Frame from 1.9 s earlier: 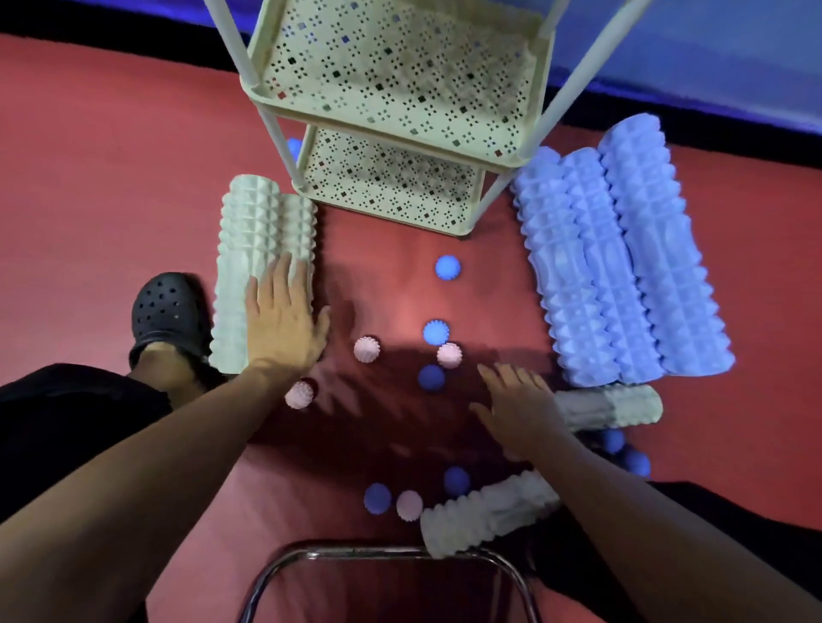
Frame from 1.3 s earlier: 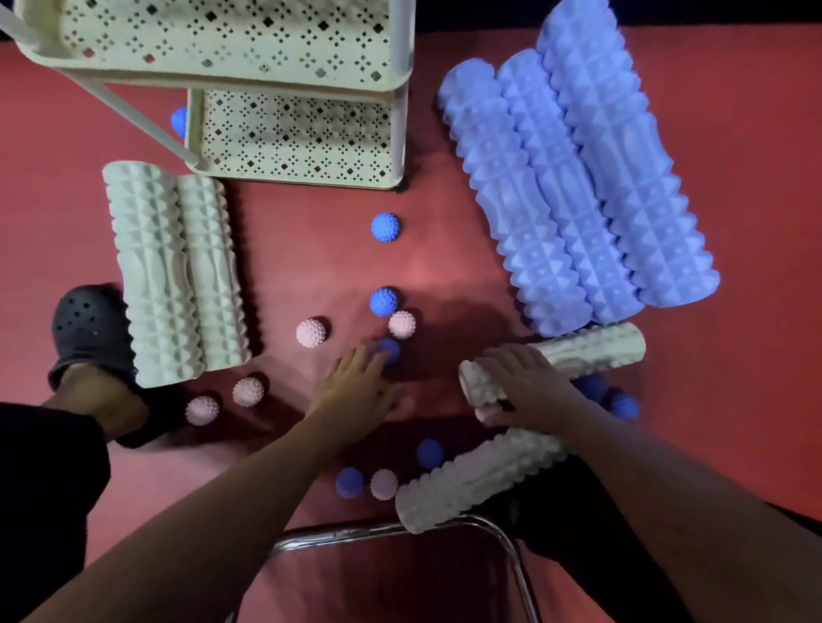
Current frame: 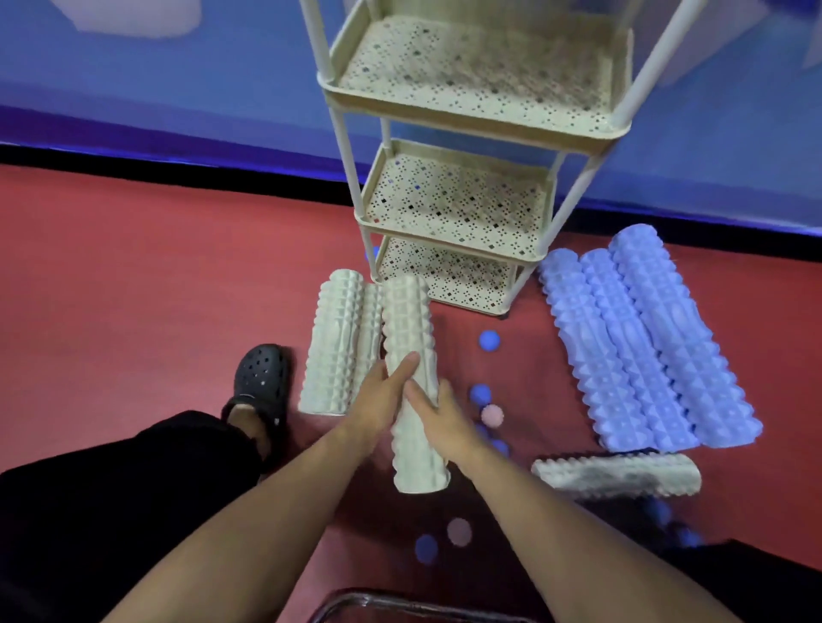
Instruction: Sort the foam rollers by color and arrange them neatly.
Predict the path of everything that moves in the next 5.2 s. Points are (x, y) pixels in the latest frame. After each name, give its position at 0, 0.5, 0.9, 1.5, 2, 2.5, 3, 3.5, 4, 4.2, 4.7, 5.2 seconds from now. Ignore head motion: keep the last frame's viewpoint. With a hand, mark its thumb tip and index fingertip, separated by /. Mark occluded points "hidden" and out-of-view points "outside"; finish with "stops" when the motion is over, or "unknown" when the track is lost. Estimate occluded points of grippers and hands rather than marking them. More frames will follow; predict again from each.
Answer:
white foam roller: (414, 383) (283, 340) (298, 350) (288, 339) stops
white foam roller: (616, 475) (616, 475) (616, 475) (616, 475) (615, 479) (622, 463) (443, 393) (286, 333) (303, 336) stops
left hand: (418, 359)/(424, 373) (292, 318)/(268, 335) (303, 335)/(287, 339) (447, 400)/(434, 383) (459, 434)/(451, 412) (467, 418)/(448, 397) (460, 396)/(441, 365) (307, 321)/(276, 328) (309, 339)/(289, 327) (309, 339)/(290, 325) (392, 424)/(376, 366) (391, 478)/(375, 397)
right hand: (405, 377)/(418, 388) (384, 379)/(387, 388) (390, 377)/(394, 383) (522, 467)/(522, 426) (565, 495)/(559, 455) (549, 467)/(551, 423) (439, 312)/(448, 322) (380, 351)/(381, 363) (398, 362)/(404, 366) (404, 372)/(416, 356) (458, 463)/(469, 406) (505, 493)/(513, 422)

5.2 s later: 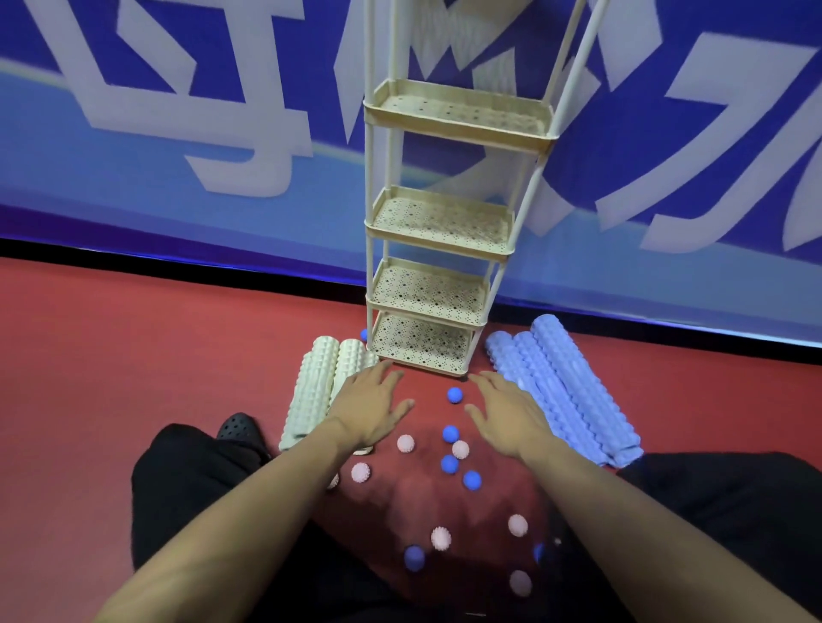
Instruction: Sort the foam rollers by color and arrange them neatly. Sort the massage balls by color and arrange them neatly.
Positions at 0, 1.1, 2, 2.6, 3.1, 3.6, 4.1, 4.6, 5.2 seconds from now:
blue massage ball: (363, 335) hidden (375, 358) (427, 429) (430, 461) (435, 465) (425, 464) stops
blue massage ball: (640, 527) (640, 527) (640, 527) (640, 527) (640, 527) (640, 527) (640, 527) (648, 519) (596, 505)
left hand: (412, 398)/(399, 368) (310, 331)/(302, 327) (357, 353)/(344, 340) (438, 429)/(436, 429) (441, 471)/(434, 460) (444, 476)/(436, 464) (433, 464)/(421, 454) (437, 465)/(421, 451) (461, 465)/(442, 458)
right hand: (469, 404)/(471, 376) (345, 326)/(353, 316) (365, 369)/(370, 352) (431, 449)/(435, 412) (514, 463)/(523, 438) (515, 503)/(521, 490) (474, 485)/(480, 479) (634, 512)/(653, 518) (584, 499)/(596, 503)

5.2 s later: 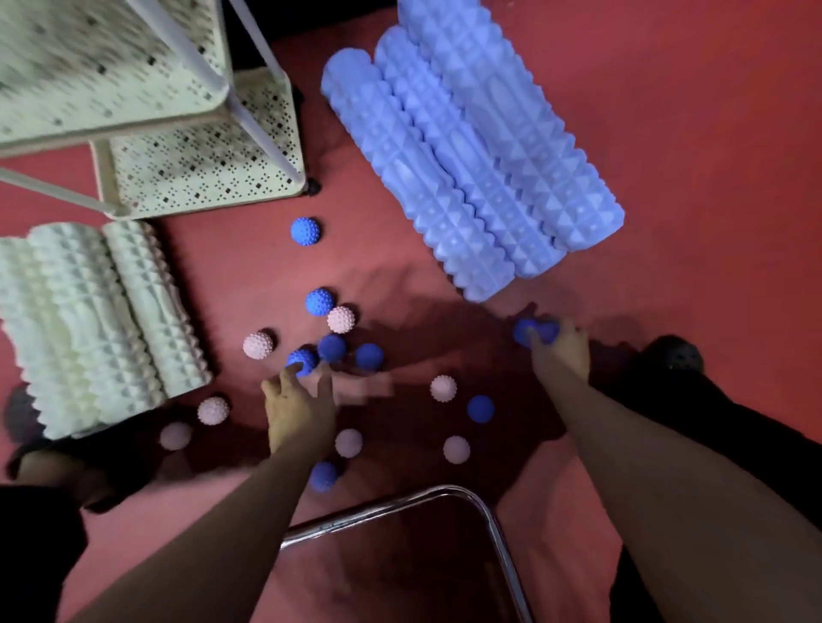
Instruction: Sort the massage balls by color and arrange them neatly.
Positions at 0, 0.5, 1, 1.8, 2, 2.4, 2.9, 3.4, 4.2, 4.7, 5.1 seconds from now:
blue massage ball: (304, 231) (304, 231) (304, 231) (304, 231) (304, 231) (304, 231) (304, 231) (304, 231) (285, 300) (290, 293) (290, 293)
blue massage ball: (546, 331) (393, 426) (311, 419) (300, 330) stops
pink massage ball: (176, 435) (176, 435) (176, 435) (168, 438) (166, 439) (196, 403) (233, 359) (271, 314) stops
pink massage ball: (213, 411) (213, 411) (213, 411) (213, 411) (214, 410) (260, 390) (269, 366) stops
left hand: (327, 378)/(301, 370) (187, 496)/(167, 461) (186, 486)/(174, 456) (212, 421)/(194, 401) (222, 416)/(207, 393) (269, 403)/(253, 381) (264, 365)/(259, 369) (270, 314)/(268, 302) (254, 337)/(249, 329) (268, 405)/(258, 396) (354, 450)/(344, 426)
right hand: (528, 332)/(548, 324) (353, 459)/(380, 422) (280, 463)/(304, 413) (287, 340)/(295, 320) (295, 350)/(303, 328) (295, 362)/(301, 345) (305, 369)/(310, 357) (309, 294)/(316, 276) (275, 309)/(276, 284) (338, 333)/(344, 308) (427, 426)/(452, 397)

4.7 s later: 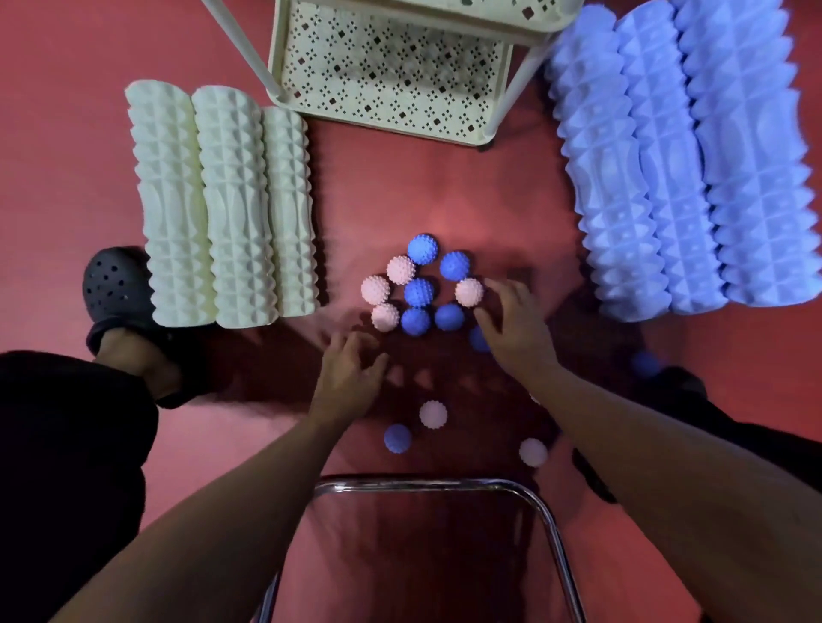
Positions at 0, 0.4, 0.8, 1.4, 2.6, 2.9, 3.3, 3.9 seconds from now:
blue massage ball: (646, 364) (646, 364) (646, 364) (646, 364) (639, 368) (639, 361) (621, 357) (562, 370)
blue massage ball: (570, 420) (570, 420) (583, 401) hidden (494, 310) stops
pink massage ball: (433, 414) (435, 415) (428, 388) (374, 246) (402, 234) stops
pink massage ball: (541, 392) (541, 392) (547, 391) (517, 290) (508, 270) stops
pink massage ball: (533, 452) (533, 452) (533, 452) (533, 452) (533, 452) (537, 458) (528, 394) (336, 384)
left hand: (387, 360)/(373, 346) (453, 429)/(432, 398) (445, 398)/(428, 379) (385, 250)/(362, 244) (540, 446)/(540, 417) (537, 465)/(542, 453) (536, 403)/(527, 388) (364, 401)/(328, 371)
right hand: (483, 311)/(491, 287) (527, 428)/(556, 406) (527, 399)/(555, 378) (505, 278)/(514, 289) (620, 369)/(652, 352) (627, 363)/(643, 349) (614, 361)/(624, 342) (546, 402)/(561, 371)

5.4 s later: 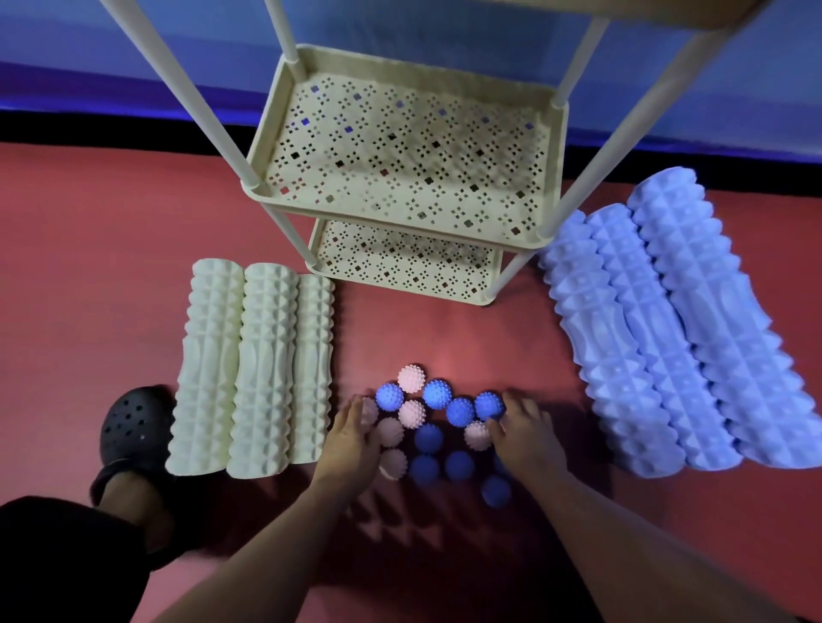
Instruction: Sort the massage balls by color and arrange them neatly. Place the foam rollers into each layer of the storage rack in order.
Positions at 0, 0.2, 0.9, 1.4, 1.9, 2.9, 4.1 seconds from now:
blue foam roller: (726, 319) (726, 319) (726, 319) (726, 319) (726, 319) (738, 310) outside
left hand: (373, 433)/(354, 402) (379, 432)/(358, 405) outside outside (790, 541)/(695, 416) (599, 361)/(563, 329) outside/(378, 491)
right hand: (490, 417)/(507, 400) (494, 423)/(508, 390) outside/(591, 561) outside outside (747, 405)/(807, 373) outside

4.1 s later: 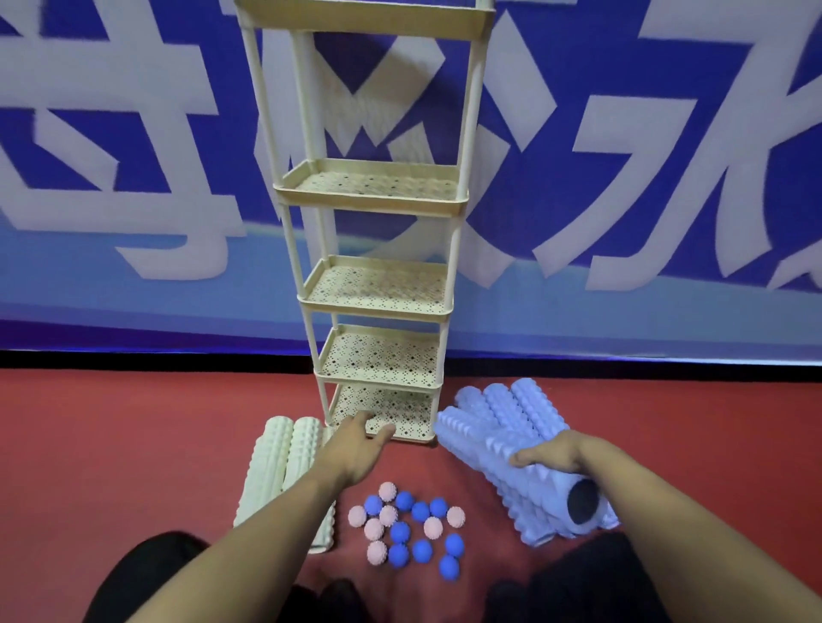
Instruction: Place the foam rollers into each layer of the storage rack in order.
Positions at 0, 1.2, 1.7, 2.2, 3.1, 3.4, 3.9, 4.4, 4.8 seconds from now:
blue foam roller: (516, 469) (402, 443) (389, 424) (367, 404) (372, 400) (378, 401) (384, 388) (380, 402) (393, 402)
left hand: (394, 425)/(373, 417) (397, 418)/(393, 441) (386, 406)/(393, 419) (382, 412)/(380, 414) (407, 438)/(392, 424) (409, 446)/(391, 403) (417, 438)/(411, 409) (349, 416)/(333, 415) (347, 423)/(322, 393)
right hand: (514, 459)/(549, 453) (404, 438)/(426, 458) (404, 415)/(414, 430) (397, 420)/(405, 419) (411, 433)/(433, 422) (414, 437)/(426, 414) (415, 422)/(423, 408) (422, 411)/(422, 410) (447, 411)/(445, 416)

